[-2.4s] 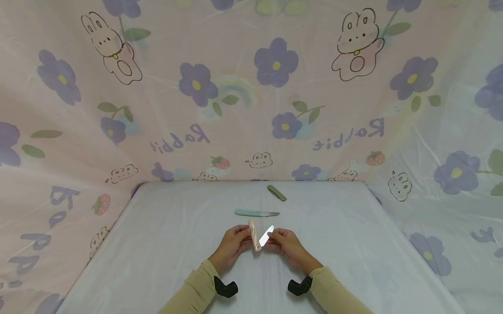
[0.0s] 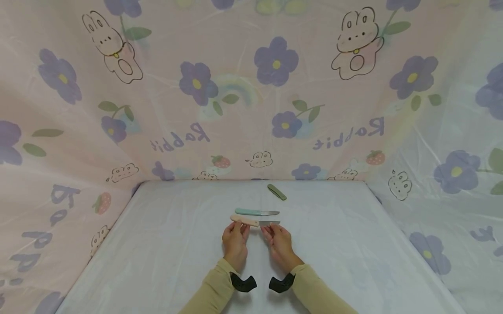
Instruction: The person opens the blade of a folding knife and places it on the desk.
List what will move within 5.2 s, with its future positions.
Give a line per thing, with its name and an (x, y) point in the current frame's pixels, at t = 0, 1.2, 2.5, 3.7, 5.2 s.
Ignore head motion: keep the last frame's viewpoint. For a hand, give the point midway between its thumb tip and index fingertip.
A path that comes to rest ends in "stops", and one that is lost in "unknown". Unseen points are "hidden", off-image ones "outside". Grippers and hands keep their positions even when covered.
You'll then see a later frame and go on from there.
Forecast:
pink folding knife: (253, 222) (256, 219) (255, 221) (256, 220) (264, 221)
left hand: (240, 222) (244, 221) (241, 223) (241, 223) (268, 193)
right hand: (273, 225) (276, 223) (274, 224) (280, 226) (292, 188)

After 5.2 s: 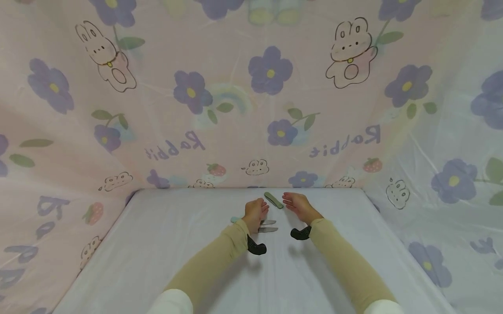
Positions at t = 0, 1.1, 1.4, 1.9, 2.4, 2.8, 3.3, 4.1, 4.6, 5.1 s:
olive green folding knife: (273, 201) (272, 201) (272, 202) (271, 204) (268, 200) (270, 187) (270, 192) (259, 218) (258, 225) (255, 228)
left hand: (264, 201) (268, 203) (271, 205) (273, 204) (271, 199) (271, 187) (272, 190) (262, 216) (260, 222) (255, 224)
right hand: (289, 196) (278, 204) (280, 204) (275, 205) (273, 200) (277, 185) (276, 186) (268, 214) (269, 220) (273, 225)

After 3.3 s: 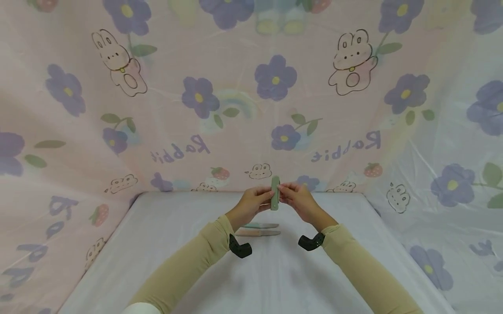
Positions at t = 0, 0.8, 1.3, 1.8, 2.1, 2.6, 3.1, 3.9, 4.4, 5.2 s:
olive green folding knife: (275, 194) (266, 218) (264, 226) (261, 229) (259, 230) (256, 234) (254, 238) (254, 236) (255, 237) (256, 240)
left hand: (277, 192) (267, 217) (266, 223) (260, 225) (257, 226) (252, 230) (249, 237) (246, 238) (246, 240) (247, 243)
right hand: (280, 189) (273, 215) (274, 221) (278, 226) (278, 228) (279, 233) (278, 238) (279, 240) (280, 242) (278, 244)

